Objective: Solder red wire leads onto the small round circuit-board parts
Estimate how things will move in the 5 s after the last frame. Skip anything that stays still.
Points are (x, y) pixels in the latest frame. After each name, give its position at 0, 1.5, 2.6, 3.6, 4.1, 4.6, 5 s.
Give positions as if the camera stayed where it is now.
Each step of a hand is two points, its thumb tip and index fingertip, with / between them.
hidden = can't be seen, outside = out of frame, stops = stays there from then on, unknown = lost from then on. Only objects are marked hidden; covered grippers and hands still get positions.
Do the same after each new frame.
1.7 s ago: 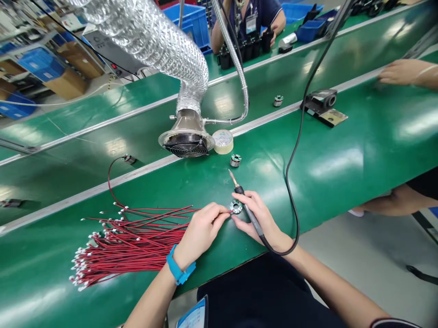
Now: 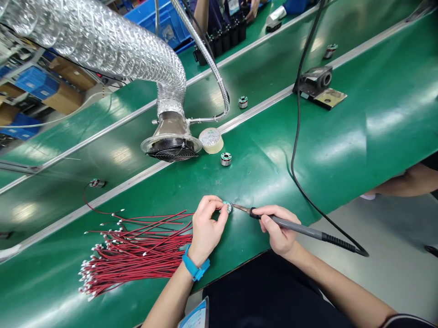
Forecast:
soldering iron: (287, 224) (244, 120) (259, 208) (234, 224) (232, 217) (233, 219) (269, 229)
round circuit-board part: (227, 208) (223, 192) (123, 183) (80, 191) stops
round circuit-board part: (243, 102) (243, 102) (195, 220) (155, 250) (172, 238) (183, 231) (198, 226)
red wire lead: (181, 216) (175, 201) hidden (60, 192) stops
red wire lead: hidden hidden hidden (131, 226) (133, 220) (137, 218) (152, 216)
left hand: (227, 206)/(227, 212) (224, 205)/(225, 212) (143, 186)/(136, 181) (172, 209)/(173, 214) (179, 208)/(183, 209) (202, 217)/(206, 215) (219, 214)/(219, 220)
right hand: (262, 215)/(253, 215) (231, 117)/(231, 102) (244, 204)/(241, 186) (222, 222)/(213, 204) (220, 220)/(211, 201) (220, 221)/(211, 203) (246, 215)/(239, 211)

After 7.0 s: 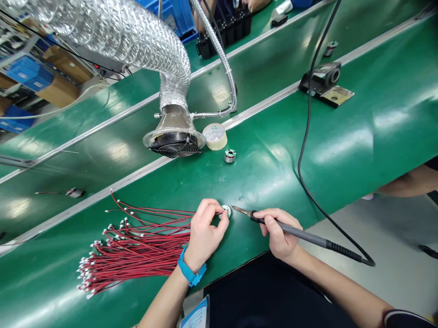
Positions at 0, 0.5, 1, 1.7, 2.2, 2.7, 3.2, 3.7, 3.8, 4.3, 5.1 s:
soldering iron: (292, 231) (250, 118) (228, 123) (259, 207) (248, 212) (244, 213) (245, 216) (301, 230) (300, 228) (295, 226) (295, 224)
round circuit-board part: (226, 211) (218, 203) (199, 206) (128, 164) (99, 179) stops
round circuit-board part: (231, 103) (231, 103) (217, 107) (229, 201) (224, 207) (226, 209) (226, 211) (230, 208) stops
red wire lead: (159, 210) (142, 204) (135, 207) (109, 207) (89, 208) stops
red wire lead: hidden hidden hidden hidden (150, 214) (142, 217) (156, 217) (159, 215) stops
left hand: (224, 212)/(224, 218) (222, 212)/(224, 217) (235, 222)/(226, 204) (137, 163)/(140, 158) (202, 217)/(200, 220) (206, 215)/(209, 215) (230, 210)/(229, 216) stops
right hand: (266, 217)/(253, 217) (239, 115)/(239, 99) (221, 115)/(219, 107) (244, 201)/(240, 186) (234, 209)/(229, 192) (234, 214)/(225, 196) (232, 216)/(225, 197) (270, 217)/(261, 218) (269, 216)/(260, 217) (265, 214)/(257, 217) (266, 212)/(258, 212)

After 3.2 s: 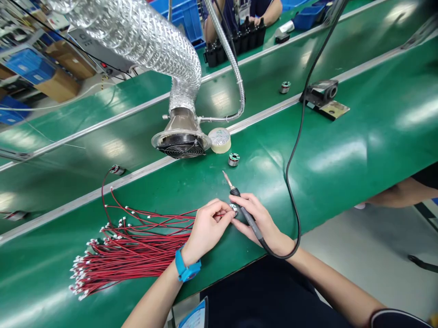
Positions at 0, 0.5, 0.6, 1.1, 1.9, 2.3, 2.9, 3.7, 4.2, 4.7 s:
soldering iron: (248, 217) (302, 232) (301, 230) (296, 227) (297, 226) (298, 227) (300, 227) (301, 227) (296, 198) (243, 130)
round circuit-board part: (233, 210) (237, 208) (238, 208) (240, 206) (242, 205) (243, 205) (246, 204) (248, 204) (247, 204) (238, 193)
red wire lead: (161, 215) (169, 211) (170, 210) (171, 210) (173, 210) (174, 210) (174, 209) (175, 209) (172, 210) (172, 201)
right hand: (235, 217)/(230, 198) (273, 219)/(263, 220) (271, 217)/(262, 218) (268, 216)/(260, 218) (269, 214)/(261, 214) (269, 215)/(262, 218) (271, 214)/(264, 217) (272, 214)/(264, 216) (274, 184)/(268, 178) (232, 126)/(232, 111)

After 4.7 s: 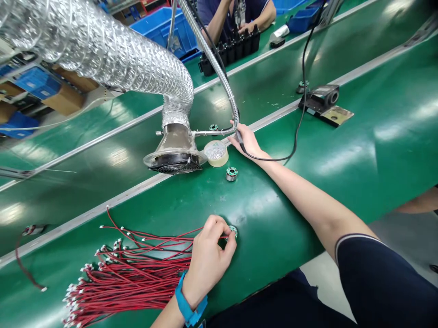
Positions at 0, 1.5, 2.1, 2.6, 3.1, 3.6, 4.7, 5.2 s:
soldering iron: (240, 141) (253, 225) (241, 238) (238, 241) (296, 261) (292, 263) (293, 237) (242, 135)
round circuit-board part: (232, 232) (86, 210) stops
round circuit-board part: (214, 128) (234, 221) (224, 240) (221, 244) (224, 239) (224, 239) (226, 240) (227, 233)
red wire lead: (161, 236) (87, 225) stops
red wire lead: hidden (132, 257) (129, 277) (140, 270) (151, 258) (154, 254) (153, 251) (154, 240)
left hand: (230, 232)/(230, 239) (207, 231)/(204, 234) (219, 234)/(222, 232) (222, 233)/(224, 237) stops
right hand: (229, 138)/(228, 122) (240, 219)/(233, 204) (230, 234)/(222, 218) (226, 238)/(218, 221) (271, 244)/(259, 242) (266, 247)/(255, 247) (271, 219)/(259, 217) (228, 130)/(232, 116)

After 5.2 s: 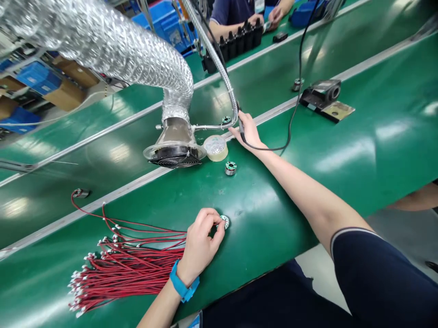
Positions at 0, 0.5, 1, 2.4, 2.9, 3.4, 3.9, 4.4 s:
soldering iron: (242, 130) (233, 132) (267, 192) (239, 230) (236, 228) (258, 235) (283, 245) (285, 241)
round circuit-board part: (224, 222) (209, 208) (112, 165) (49, 226) stops
round circuit-board part: (227, 121) (229, 124) (253, 182) (226, 221) (223, 221) stops
red wire lead: (154, 227) (148, 215) hidden (15, 248) stops
red wire lead: hidden hidden hidden (141, 240) (144, 241) (151, 240) (159, 237) (161, 237)
left hand: (222, 223)/(222, 227) (226, 231)/(220, 217) (127, 170)/(123, 167) (213, 222)/(213, 223) (219, 222)/(218, 227) (223, 220)/(222, 225) stops
right hand: (228, 125)/(232, 111) (225, 126)/(226, 115) (248, 187)/(250, 169) (228, 229)/(219, 211) (224, 231)/(215, 209) (241, 224)/(234, 212) (257, 231)/(246, 232) (259, 227)/(249, 227)

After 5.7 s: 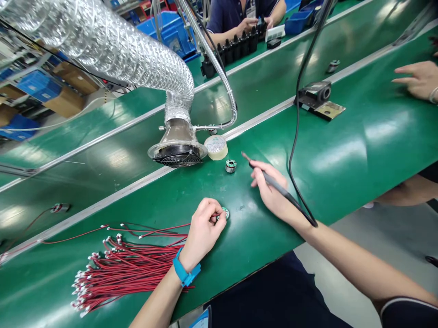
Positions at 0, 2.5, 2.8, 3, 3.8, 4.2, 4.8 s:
soldering iron: (275, 185) hidden hidden (258, 213) (253, 218) (246, 218) (286, 227)
round circuit-board part: (224, 214) (97, 189) stops
round circuit-board part: hidden hidden hidden (200, 232) (228, 217) stops
red wire lead: (168, 229) (76, 188) stops
red wire lead: (79, 235) (48, 254) (26, 289) (120, 207) (167, 234) (168, 234) (175, 228)
left hand: (224, 213)/(223, 219) (68, 242)/(59, 238) (79, 225)/(76, 221) (124, 208)/(128, 206) (222, 213)/(225, 212) (226, 214)/(227, 219) (228, 212)/(228, 218)

